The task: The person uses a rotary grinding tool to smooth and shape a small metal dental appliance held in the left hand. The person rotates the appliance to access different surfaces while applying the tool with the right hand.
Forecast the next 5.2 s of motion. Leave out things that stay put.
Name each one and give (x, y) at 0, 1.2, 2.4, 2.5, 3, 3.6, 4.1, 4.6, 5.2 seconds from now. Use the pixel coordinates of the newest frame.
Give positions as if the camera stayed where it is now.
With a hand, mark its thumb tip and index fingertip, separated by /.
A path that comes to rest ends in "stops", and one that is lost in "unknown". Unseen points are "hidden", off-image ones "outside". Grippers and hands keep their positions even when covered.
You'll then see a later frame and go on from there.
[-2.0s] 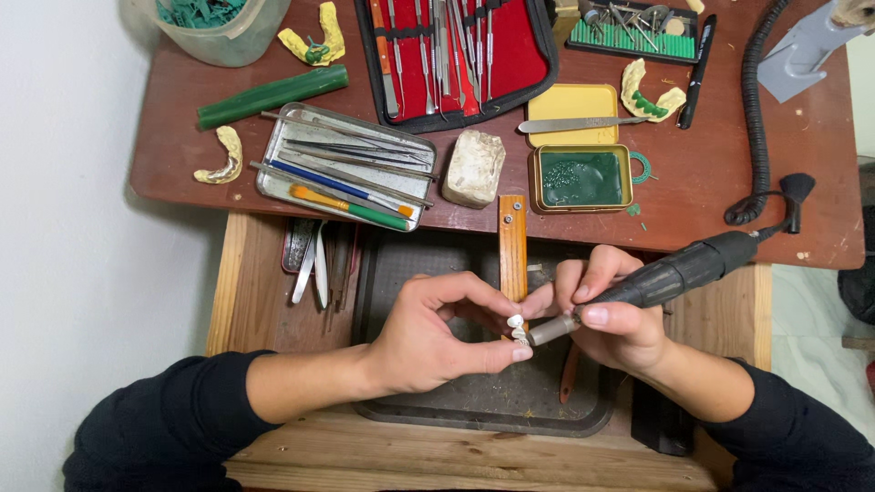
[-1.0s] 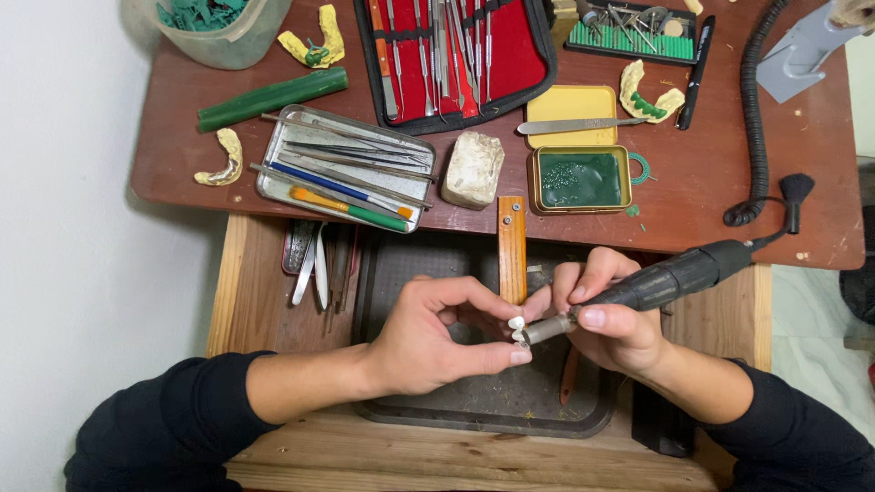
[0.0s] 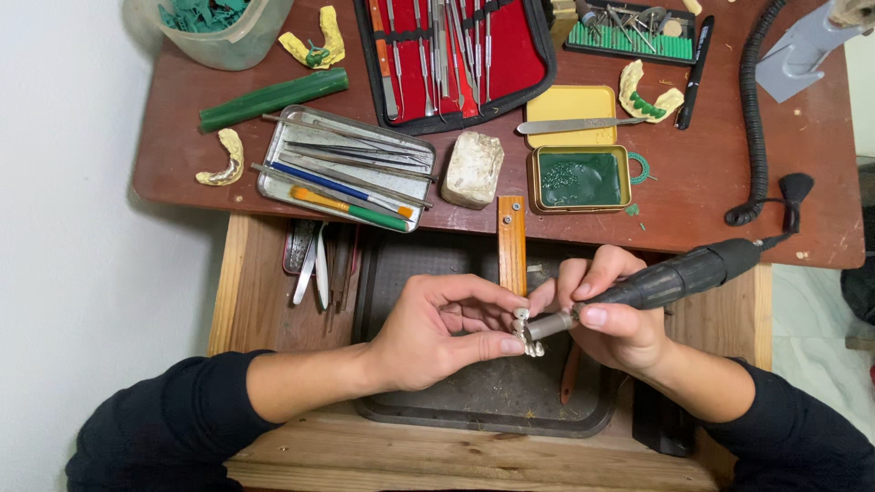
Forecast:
black rotary grinding tool: (656, 284) (671, 283) (666, 283) (665, 284) (664, 283) (668, 280) (676, 277) (666, 295) (656, 301)
small silver dental appliance: (525, 333) (524, 343) (521, 346) (519, 351) (519, 349) (519, 350) (522, 338) (527, 321) (513, 321)
left hand: (518, 349)/(521, 302) (518, 348)/(517, 324) (518, 345)/(517, 323) (518, 351)/(517, 329) (516, 349)/(513, 328) (517, 352)/(514, 331) (515, 353)/(515, 299) (524, 342)/(518, 320) (520, 335)/(510, 338)
right hand: (584, 321)/(583, 300) (593, 330)/(595, 309) (589, 323)/(589, 303) (587, 324)/(588, 302) (591, 325)/(589, 304) (593, 326)/(592, 304) (612, 305)/(607, 284) (591, 327)/(592, 301) (583, 334)/(588, 311)

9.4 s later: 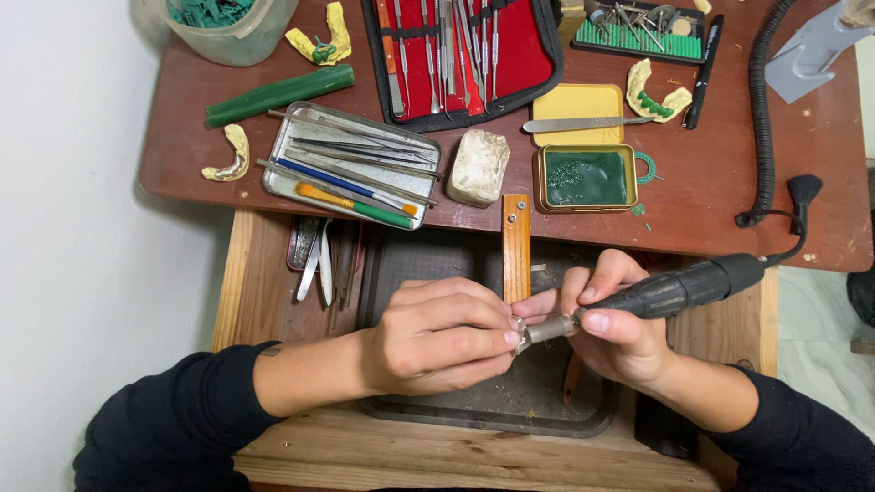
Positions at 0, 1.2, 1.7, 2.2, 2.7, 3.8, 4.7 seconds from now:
black rotary grinding tool: (656, 295) (657, 296) (659, 301) (662, 297) (676, 301) (662, 295) (663, 285)
small silver dental appliance: (521, 333) (522, 337) (522, 337) (521, 337) (528, 313) (523, 321) (523, 330)
left hand: (524, 349)/(513, 349) (515, 357)/(517, 355) (512, 361)/(515, 358) (509, 364)/(516, 363) (515, 335)/(525, 341) (529, 355)/(524, 291) (526, 367)/(532, 298)
right hand: (589, 323)/(591, 305) (597, 324)/(596, 305) (587, 337)/(590, 315) (590, 333)/(592, 311) (605, 336)/(602, 308) (583, 330)/(587, 305) (575, 330)/(583, 310)

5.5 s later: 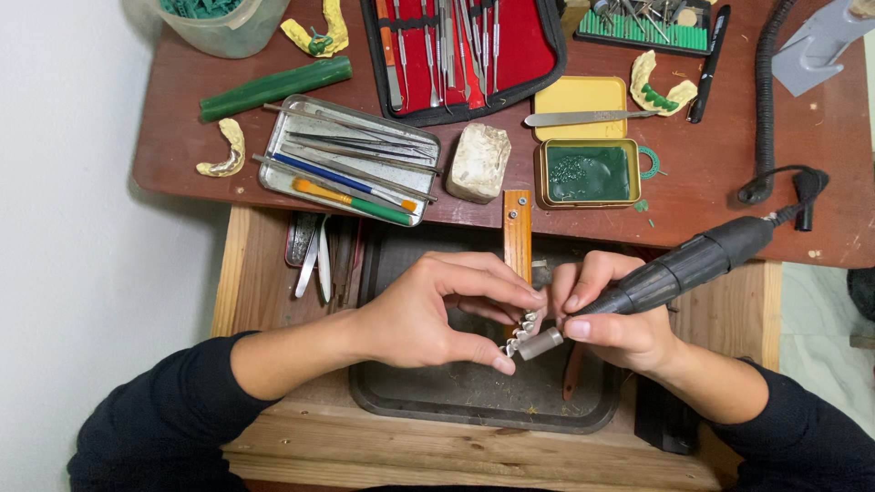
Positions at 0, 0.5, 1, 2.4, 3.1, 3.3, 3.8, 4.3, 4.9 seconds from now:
left hand: (517, 371)/(537, 301) (514, 375)/(539, 302) (515, 379)/(541, 306) (517, 384)/(543, 310) (519, 376)/(533, 299) (521, 376)/(529, 300) (527, 374)/(525, 306) (526, 371)/(521, 310) (528, 372)/(526, 306)

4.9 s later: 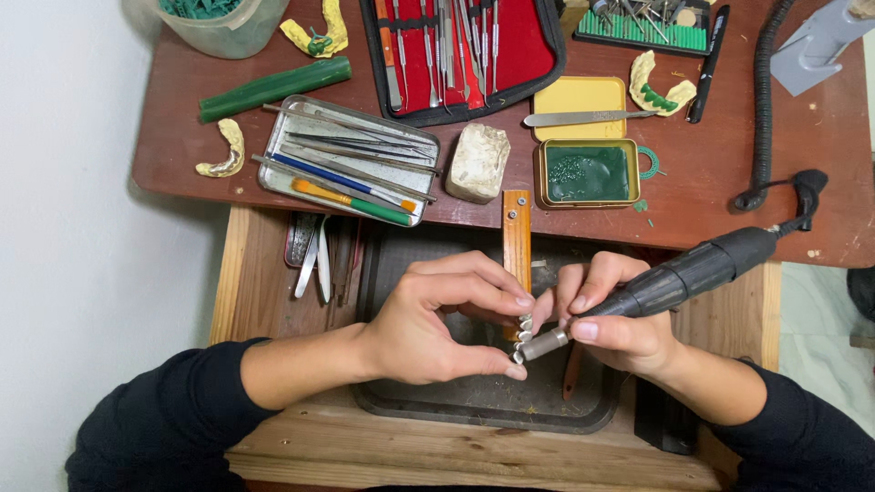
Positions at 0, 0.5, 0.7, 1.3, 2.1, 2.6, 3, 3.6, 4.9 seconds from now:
left hand: (527, 372)/(525, 306) (526, 375)/(527, 309) (525, 368)/(527, 301) (525, 370)/(527, 305) (525, 370)/(533, 309) (526, 373)/(534, 312) (522, 367)/(532, 300) (524, 372)/(530, 303) (533, 360)/(528, 329)
right hand: (575, 336)/(582, 315) (586, 334)/(589, 313) (596, 327)/(595, 306) (575, 336)/(583, 313) (568, 336)/(576, 315) (577, 333)/(582, 315) (588, 324)/(588, 304) (578, 332)/(584, 308) (579, 333)/(584, 313)

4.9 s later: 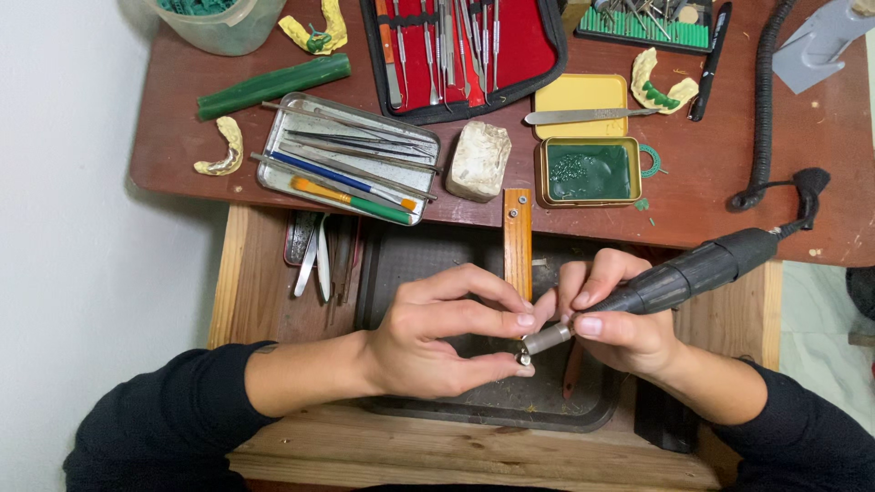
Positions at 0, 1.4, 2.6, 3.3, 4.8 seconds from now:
small silver dental appliance: (525, 348) (510, 330) (515, 346) (514, 352) (516, 355)
left hand: (534, 360)/(529, 329) (511, 336)/(511, 364) (507, 369)/(509, 376) (507, 378)/(508, 378) (505, 386)/(510, 385)

